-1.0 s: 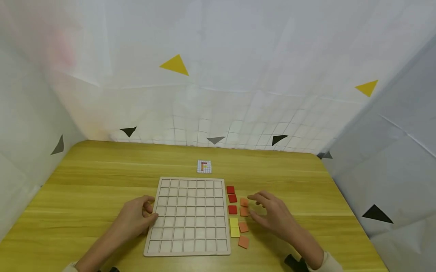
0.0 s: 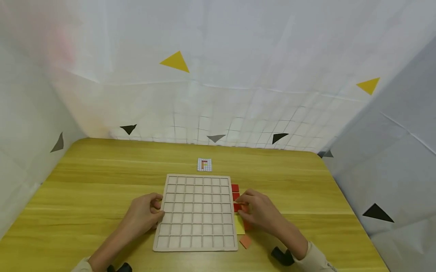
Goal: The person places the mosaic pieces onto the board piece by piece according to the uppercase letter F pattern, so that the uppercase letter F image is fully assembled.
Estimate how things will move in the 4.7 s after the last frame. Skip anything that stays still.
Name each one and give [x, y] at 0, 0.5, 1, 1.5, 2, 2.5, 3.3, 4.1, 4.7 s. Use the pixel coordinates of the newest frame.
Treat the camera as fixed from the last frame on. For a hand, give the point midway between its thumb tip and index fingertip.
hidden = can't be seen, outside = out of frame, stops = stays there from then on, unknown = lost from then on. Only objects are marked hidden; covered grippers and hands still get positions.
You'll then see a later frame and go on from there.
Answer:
red square tile: [237, 208] [237, 208] [237, 208] [242, 201] [241, 201] [240, 201] [239, 200] [230, 197] [222, 196]
right hand: [243, 208] [246, 209] [247, 207] [247, 208] [246, 208] [247, 206] [246, 205] [239, 202] [231, 199]

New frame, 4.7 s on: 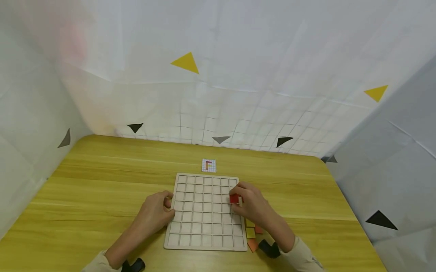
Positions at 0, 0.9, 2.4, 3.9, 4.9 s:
red square tile: [234, 199] [222, 193] [201, 188] stops
right hand: [235, 201] [223, 196] [203, 189] [200, 190] [215, 183]

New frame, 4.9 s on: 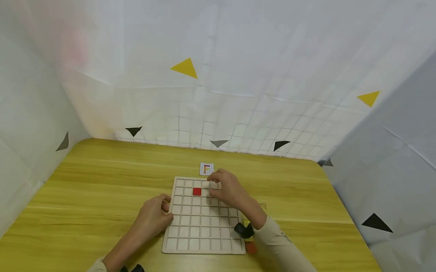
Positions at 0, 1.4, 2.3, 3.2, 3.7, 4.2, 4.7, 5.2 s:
right hand: [213, 185] [235, 190] [246, 198] [246, 203] [246, 202] [246, 203] [246, 200] [243, 198]

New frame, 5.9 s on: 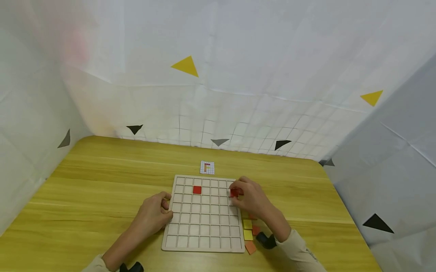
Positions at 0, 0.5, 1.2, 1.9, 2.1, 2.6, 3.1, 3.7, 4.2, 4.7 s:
red square tile: [234, 193] [229, 191] [222, 191] [215, 189] [212, 189] [210, 190] [207, 190] stops
right hand: [236, 195] [231, 193] [224, 193] [217, 190] [215, 190] [212, 190] [210, 191] stops

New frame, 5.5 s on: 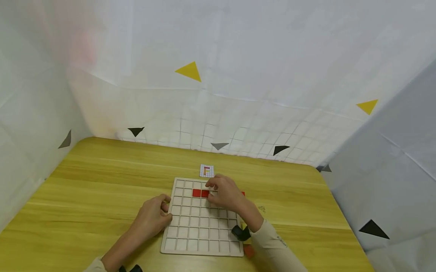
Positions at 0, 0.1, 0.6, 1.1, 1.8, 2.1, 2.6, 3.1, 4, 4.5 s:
right hand: [212, 192] [213, 192] [226, 190] [233, 189] [242, 192] [244, 195] [243, 196] [244, 197] [244, 195] [239, 195]

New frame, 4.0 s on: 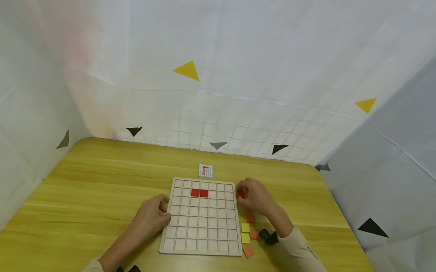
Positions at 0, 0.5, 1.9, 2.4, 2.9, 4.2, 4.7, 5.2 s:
red square tile: [240, 193] [236, 192] [223, 192] [220, 192] [217, 193] [213, 193] stops
right hand: [243, 195] [238, 194] [225, 193] [222, 194] [219, 194] [215, 194] [215, 195] [222, 190]

